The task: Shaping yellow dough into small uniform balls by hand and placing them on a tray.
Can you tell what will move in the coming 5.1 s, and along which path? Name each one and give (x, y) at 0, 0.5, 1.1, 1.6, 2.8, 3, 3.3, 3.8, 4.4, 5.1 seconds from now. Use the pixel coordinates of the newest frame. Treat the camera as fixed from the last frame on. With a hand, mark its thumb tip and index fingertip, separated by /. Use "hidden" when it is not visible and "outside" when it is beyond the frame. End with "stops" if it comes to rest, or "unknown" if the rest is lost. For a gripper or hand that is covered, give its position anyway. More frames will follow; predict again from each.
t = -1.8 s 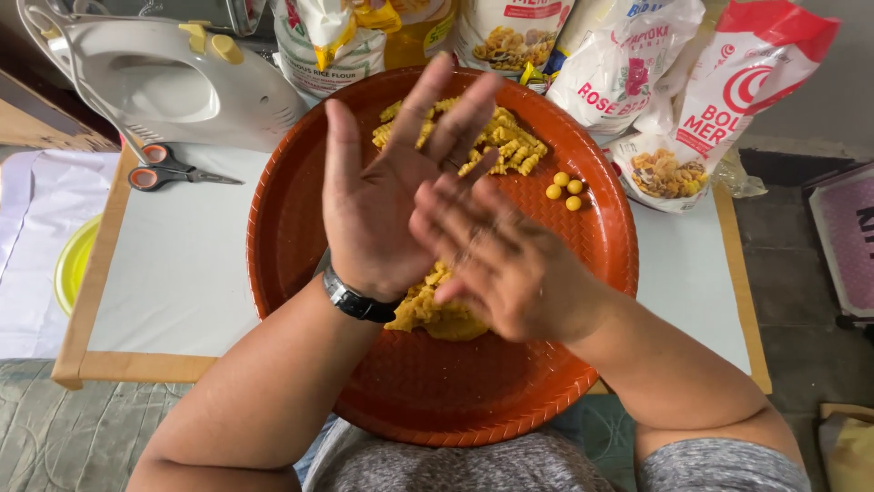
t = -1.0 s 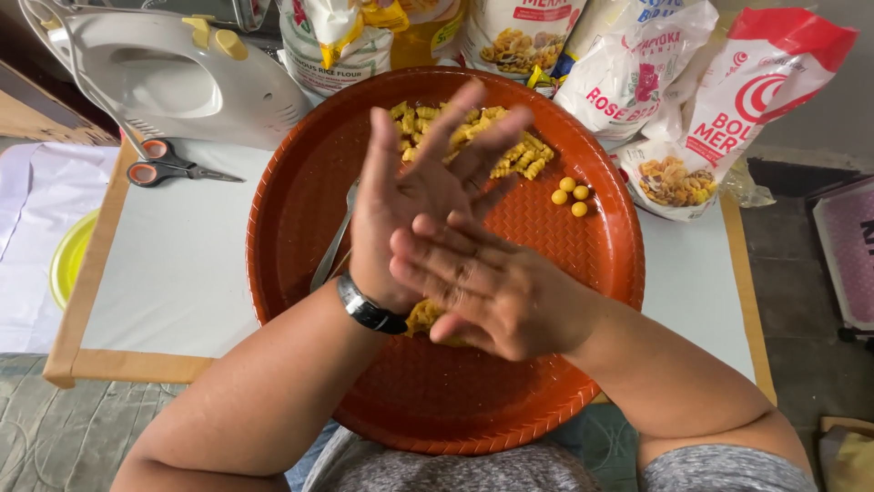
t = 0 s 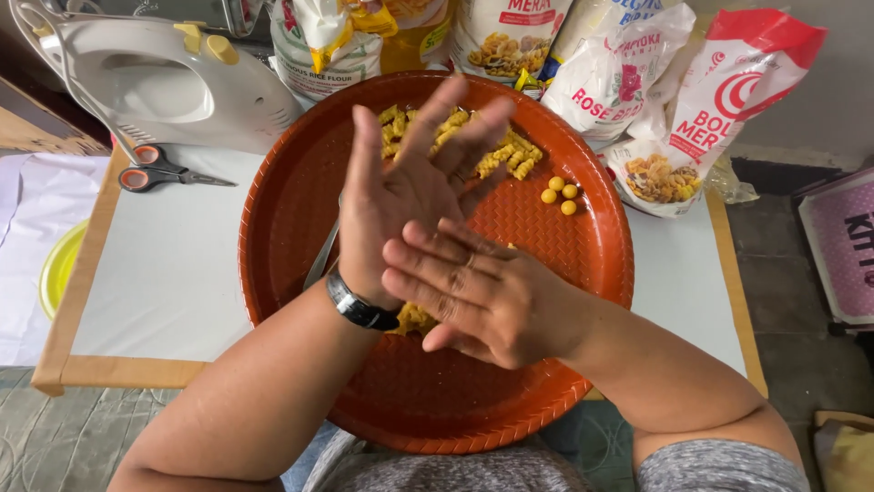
left hand: (356, 117)/(467, 83) (370, 125)/(486, 102) (370, 121)/(474, 97) (371, 125)/(481, 104) (361, 114)/(465, 86) (383, 118)/(488, 107) (386, 119)/(492, 103) (347, 105)/(454, 76) (365, 111)/(470, 90) (351, 110)/(456, 81)
right hand: (419, 335)/(399, 264) (429, 279)/(427, 201) (412, 317)/(388, 254) (429, 267)/(427, 192) (426, 312)/(408, 249) (434, 273)/(431, 198) (424, 285)/(414, 216) (433, 305)/(415, 231) (437, 273)/(431, 204) (435, 301)/(420, 232)

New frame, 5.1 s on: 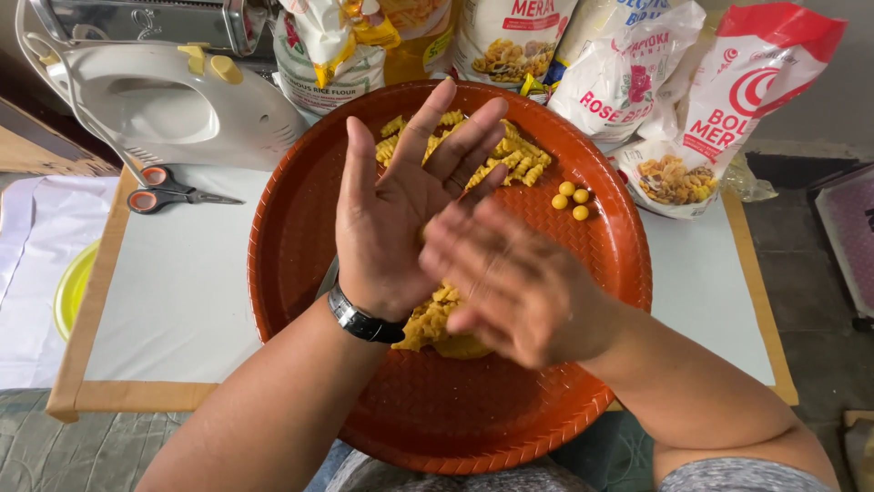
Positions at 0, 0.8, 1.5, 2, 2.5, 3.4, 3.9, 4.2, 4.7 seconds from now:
small yellow dough ball: hidden hidden hidden (416, 237) (435, 220) (602, 148) (573, 212) stops
left hand: (358, 129)/(465, 95) (396, 138)/(503, 121) (385, 137)/(497, 116) (362, 131)/(466, 96) (382, 136)/(481, 109) (363, 130)/(455, 98) stops
right hand: (450, 320)/(433, 250) (438, 313)/(424, 244) (446, 299)/(434, 233) (442, 331)/(423, 262) (452, 296)/(436, 225) (600, 172)/(591, 137) (573, 221)/(573, 206) (536, 240)/(524, 226) (513, 276)/(504, 259)

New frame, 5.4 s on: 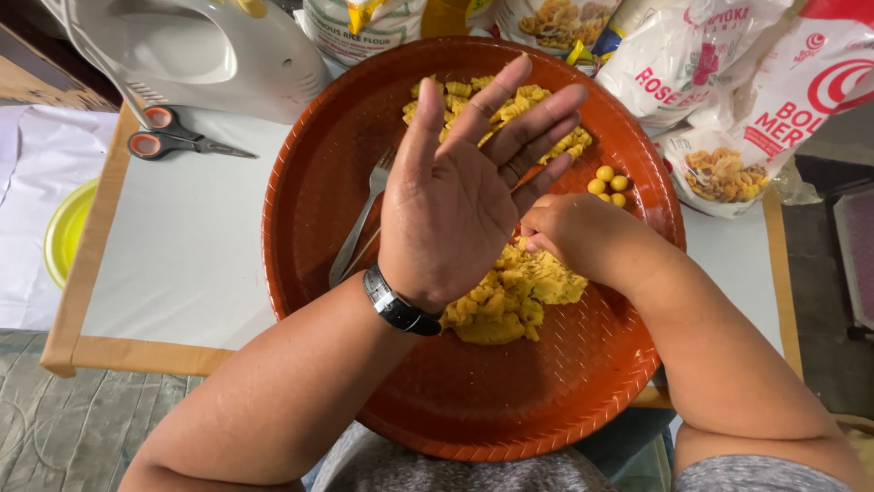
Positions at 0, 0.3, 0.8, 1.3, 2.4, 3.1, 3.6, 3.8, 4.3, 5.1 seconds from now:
small yellow dough ball: hidden (527, 216) (514, 233) hidden hidden hidden hidden (476, 203) hidden hidden
left hand: (430, 89)/(529, 61) (428, 83)/(529, 57) (425, 84)/(525, 57) (429, 85)/(529, 62) (491, 129)/(576, 124) (389, 87)/(526, 47) (403, 83)/(536, 45) (380, 80)/(521, 27) (438, 95)/(571, 73) (434, 91)/(568, 68)
right hand: (530, 242)/(539, 250) (530, 214)/(540, 218) (523, 237)/(503, 235) (546, 241)/(545, 254) (511, 223)/(497, 220) (477, 300)/(463, 218) (466, 319)/(443, 255) (485, 291)/(481, 220) (472, 312)/(450, 253) (493, 285)/(492, 205)

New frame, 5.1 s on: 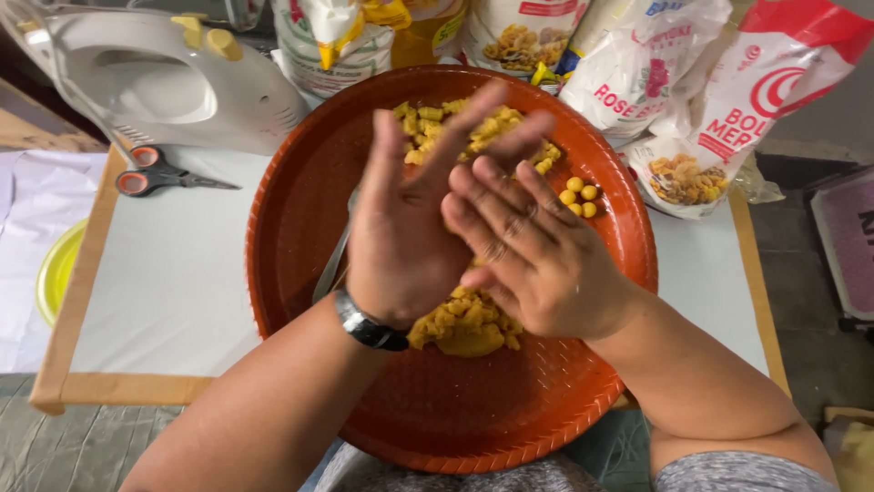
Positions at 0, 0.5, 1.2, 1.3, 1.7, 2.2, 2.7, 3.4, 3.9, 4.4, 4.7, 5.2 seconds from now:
left hand: (378, 120)/(501, 91) (380, 120)/(487, 90) (390, 123)/(499, 99) (389, 125)/(503, 101) (357, 118)/(471, 78) (377, 126)/(496, 97) (343, 119)/(461, 76) (349, 117)/(465, 74) (385, 123)/(505, 99) (348, 116)/(465, 75) (347, 118)/(467, 77) (382, 125)/(505, 100)
right hand: (458, 294)/(448, 219) (435, 355)/(402, 281) (443, 340)/(411, 269) (448, 298)/(436, 220) (451, 303)/(438, 222) (441, 337)/(414, 270) (449, 307)/(430, 230) (449, 327)/(425, 255) (438, 321)/(418, 247) (445, 328)/(425, 250) (450, 323)/(429, 245) (441, 316)/(420, 242)

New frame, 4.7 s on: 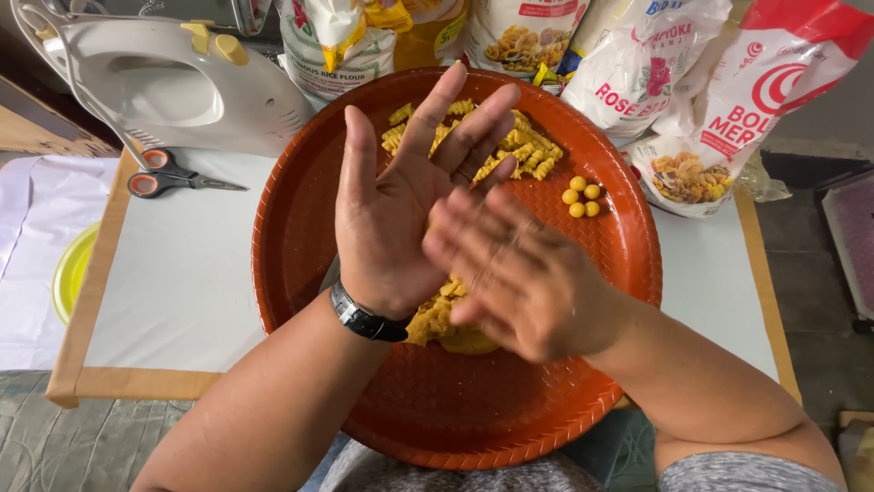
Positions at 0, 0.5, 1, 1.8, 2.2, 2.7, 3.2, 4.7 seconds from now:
left hand: (355, 119)/(472, 80) (389, 125)/(509, 102) (361, 120)/(473, 82) (385, 128)/(502, 104) (370, 122)/(489, 93) (385, 127)/(500, 102) (356, 121)/(472, 84) (391, 126)/(501, 100)
right hand: (454, 320)/(434, 243) (446, 313)/(425, 240) (448, 330)/(428, 256) (446, 309)/(430, 237) (453, 291)/(445, 217) (441, 329)/(419, 261) (456, 304)/(439, 224) (445, 307)/(427, 240)

